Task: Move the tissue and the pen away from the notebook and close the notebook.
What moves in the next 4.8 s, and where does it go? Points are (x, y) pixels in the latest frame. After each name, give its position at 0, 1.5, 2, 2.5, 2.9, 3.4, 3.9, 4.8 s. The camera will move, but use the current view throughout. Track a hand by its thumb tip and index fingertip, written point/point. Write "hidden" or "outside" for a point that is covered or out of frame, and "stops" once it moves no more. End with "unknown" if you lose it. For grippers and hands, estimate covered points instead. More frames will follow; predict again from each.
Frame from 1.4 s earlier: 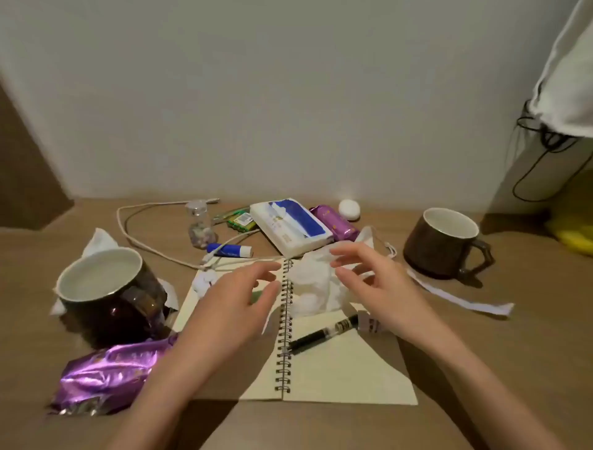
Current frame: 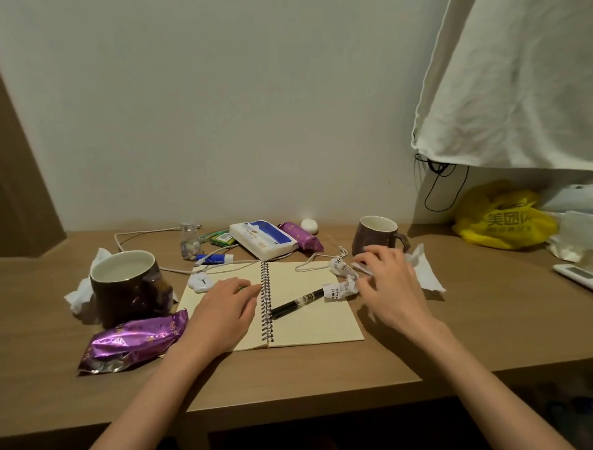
black pen: (297, 303) (297, 303) (297, 303) (297, 303) (297, 303) (300, 328) (322, 292) (307, 283)
small green packet: (238, 293) (238, 293) (236, 311) (246, 294) (254, 282) (263, 268) stops
white paper slip: (201, 284) (176, 278) (161, 284) stops
crumpled printed receipt: (339, 290) (375, 284) stops
crumpled printed receipt: (342, 267) (370, 263) stops
left hand: (255, 293)/(262, 279) (175, 274)/(182, 260) (206, 298)/(210, 277) (201, 310)/(207, 284) (197, 314)/(205, 287) (202, 332)/(216, 305) (214, 351)/(218, 318) (284, 285)/(279, 270)
right hand: (359, 273)/(353, 256) (241, 286)/(240, 268) (235, 309)/(228, 281) (240, 283)/(229, 272) (249, 266)/(243, 261) (292, 334)/(280, 322) (308, 279)/(303, 278) (295, 266)/(295, 257)

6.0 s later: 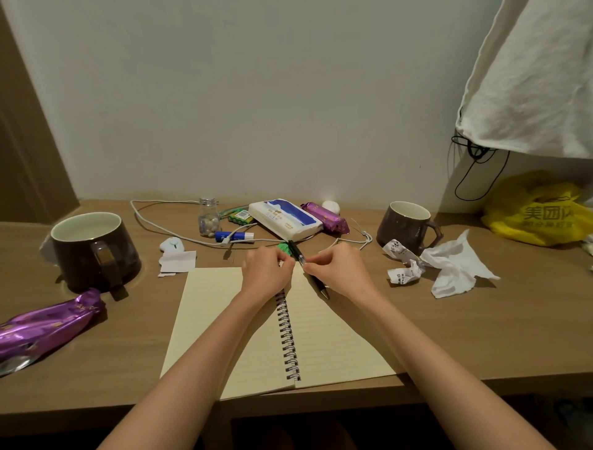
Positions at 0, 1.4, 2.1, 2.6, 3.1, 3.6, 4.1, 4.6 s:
tan spiral notebook: (284, 329) (284, 329) (280, 333) (303, 340) (341, 306) (335, 311) (326, 313) (365, 278)
black pen: (308, 269) (289, 287) (289, 287) (289, 287) hidden hidden hidden (327, 188)
left hand: (292, 255)/(292, 262) (268, 254)/(277, 242) (195, 384)/(213, 318) (256, 315)/(244, 249) (362, 348)/(382, 292) (360, 332)/(362, 318) (315, 280)/(298, 249) (351, 233)/(341, 201)
right hand: (305, 263)/(303, 260) (295, 279)/(296, 267) (298, 312)/(285, 286) (334, 299)/(335, 279) (376, 312)/(358, 299) (366, 302)/(360, 276) (350, 313)/(350, 282) (392, 273)/(401, 235)

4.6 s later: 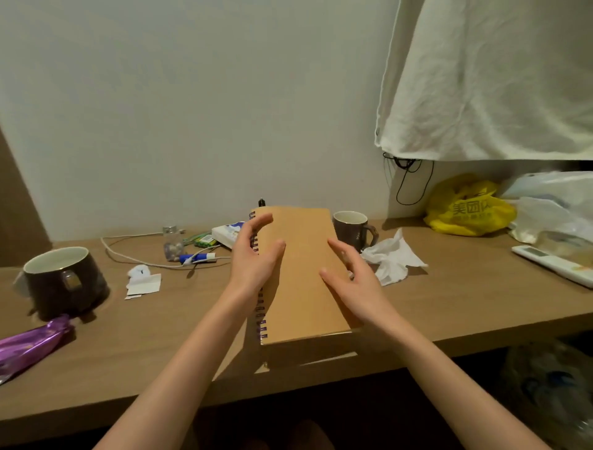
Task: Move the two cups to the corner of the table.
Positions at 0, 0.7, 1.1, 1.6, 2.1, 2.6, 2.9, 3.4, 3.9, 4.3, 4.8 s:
tan spiral notebook: (301, 274) (451, 235) (449, 261) (436, 251) (421, 243) (415, 232) stops
large crumpled white tissue: (395, 258) (395, 258) (395, 258) (384, 260) (379, 264) (376, 262) (380, 260) (355, 262) stops
brown mug: (350, 229) (350, 229) (350, 229) (350, 229) (350, 229) (350, 229) (350, 229) (350, 229) (350, 229) (345, 229) (342, 220)
left hand: (282, 237)/(272, 212) (408, 259)/(411, 243) (403, 271)/(403, 269) (396, 269)/(385, 262) (394, 268)/(393, 255) (388, 265)/(388, 253) (393, 262)/(388, 249) (322, 242)/(323, 234) (239, 271)/(239, 253) (241, 284)/(244, 268) (237, 282)/(241, 261)
right hand: (319, 266)/(326, 235) (497, 225)/(489, 211) (473, 243)/(471, 242) (432, 250)/(439, 242) (407, 258)/(410, 243) (399, 242)/(401, 232) (403, 239)/(402, 233) (387, 235)/(377, 225) (328, 220)/(336, 203) (326, 224)/(349, 207) (322, 222)/(345, 197)

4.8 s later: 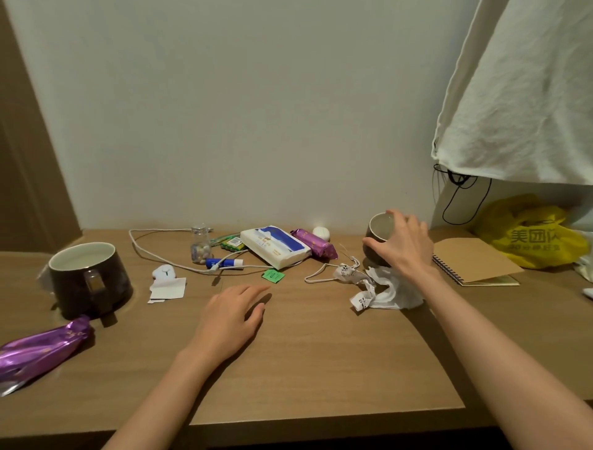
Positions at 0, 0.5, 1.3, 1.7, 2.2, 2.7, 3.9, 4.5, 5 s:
brown mug: (384, 238) (297, 213) (178, 221) (184, 218) (145, 190) (85, 198) (95, 222) (85, 219) (83, 217)
brown mug: (90, 280) (90, 280) (92, 279) (97, 279) (38, 209) (2, 239) (24, 257) stops
crumpled white tissue: (44, 276) (44, 276) (44, 276) (44, 276) (44, 276) (44, 276) (44, 276) (44, 276) (97, 285)
left hand: (265, 299)/(271, 276) (135, 253)/(119, 217) (105, 287)/(86, 221) (114, 288)/(96, 238) (60, 217)/(20, 171) (32, 243)/outside (47, 259)/outside (49, 260)/outside (43, 261)/outside
right hand: (362, 238)/(390, 213) (274, 221)/(299, 175) (146, 229)/(178, 174) (153, 225)/(186, 173) (114, 189)/(151, 150) (55, 195)/(93, 169) (68, 222)/(99, 197) (74, 210)/(88, 192) (107, 281)/(105, 275)

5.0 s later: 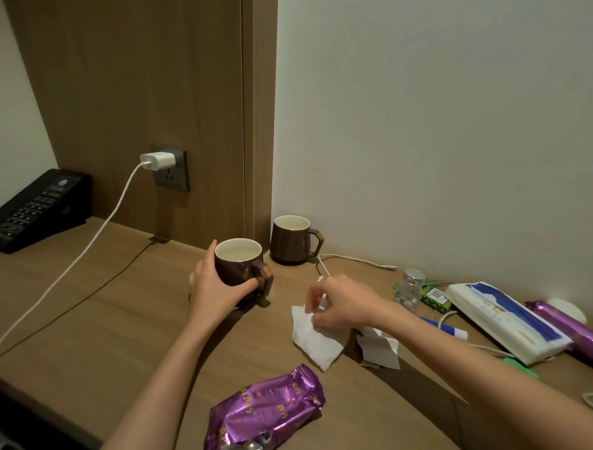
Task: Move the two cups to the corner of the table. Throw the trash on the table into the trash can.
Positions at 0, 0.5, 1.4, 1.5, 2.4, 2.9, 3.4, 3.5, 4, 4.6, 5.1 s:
brown mug: (240, 270) (242, 269) (248, 267) (249, 267) (266, 261) stops
purple foil wrapper: (265, 410) (265, 410) (265, 410) (265, 410) (265, 410) (265, 410) (265, 410) (265, 410) (265, 410) (275, 395) outside
crumpled white tissue: (321, 332) (338, 330) (338, 330) (338, 330) (338, 330) (338, 330) (338, 330) (338, 330) (325, 339) (344, 331) (388, 416)
left hand: (257, 279)/(216, 240) (254, 282)/(218, 242) (259, 281)/(224, 241) (261, 281)/(225, 240) (256, 278)/(240, 244) (262, 273)/(243, 240) (256, 267)/(236, 236) (253, 262)/(240, 234) (291, 307)/(291, 275) (300, 422)/(291, 357) outside/(241, 410)
right hand: (310, 317)/(306, 308) (297, 248)/(296, 226) (291, 240)/(291, 226) (292, 241)/(291, 227) (293, 264)/(297, 253) (296, 259)/(300, 249) (310, 247)/(313, 234) (324, 253)/(321, 245) (328, 348)/(323, 316) (355, 327)/(346, 306) (406, 411)/(384, 376)

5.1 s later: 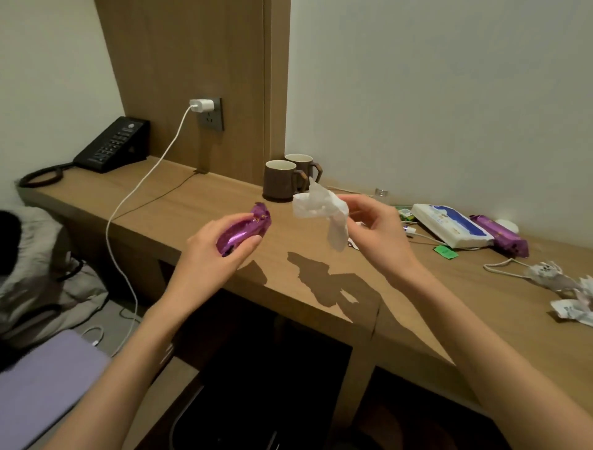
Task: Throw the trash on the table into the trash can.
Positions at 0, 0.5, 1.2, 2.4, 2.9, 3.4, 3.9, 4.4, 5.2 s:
purple foil wrapper: (243, 231) (180, 359) (208, 427) hidden hidden hidden hidden hidden hidden
crumpled white tissue: (323, 210) (242, 372) (236, 409) hidden hidden hidden hidden (226, 442) hidden
small green packet: (446, 251) (446, 251) (446, 251) (446, 251) (444, 250) (436, 264) (433, 254) (275, 366) (233, 441)
white paper slip: (355, 239) (355, 239) (355, 239) (355, 239) (361, 244) (364, 246) (363, 231) (229, 327) (226, 430)
left hand: (259, 240)/(255, 209) (189, 369)/(192, 342) (216, 412)/(202, 402) (367, 244)/(368, 223) (371, 245)/(362, 226) (365, 252)/(368, 231) (357, 228)/(361, 213) (225, 320)/(234, 310) (222, 395)/(223, 375)
right hand: (333, 209)/(324, 194) (258, 365)/(243, 358) (243, 418)/(244, 404) (460, 260)/(450, 245) (441, 254)/(445, 245) (431, 266)/(430, 257) (424, 252)/(416, 239) (276, 357)/(265, 349) (255, 400)/(252, 382)

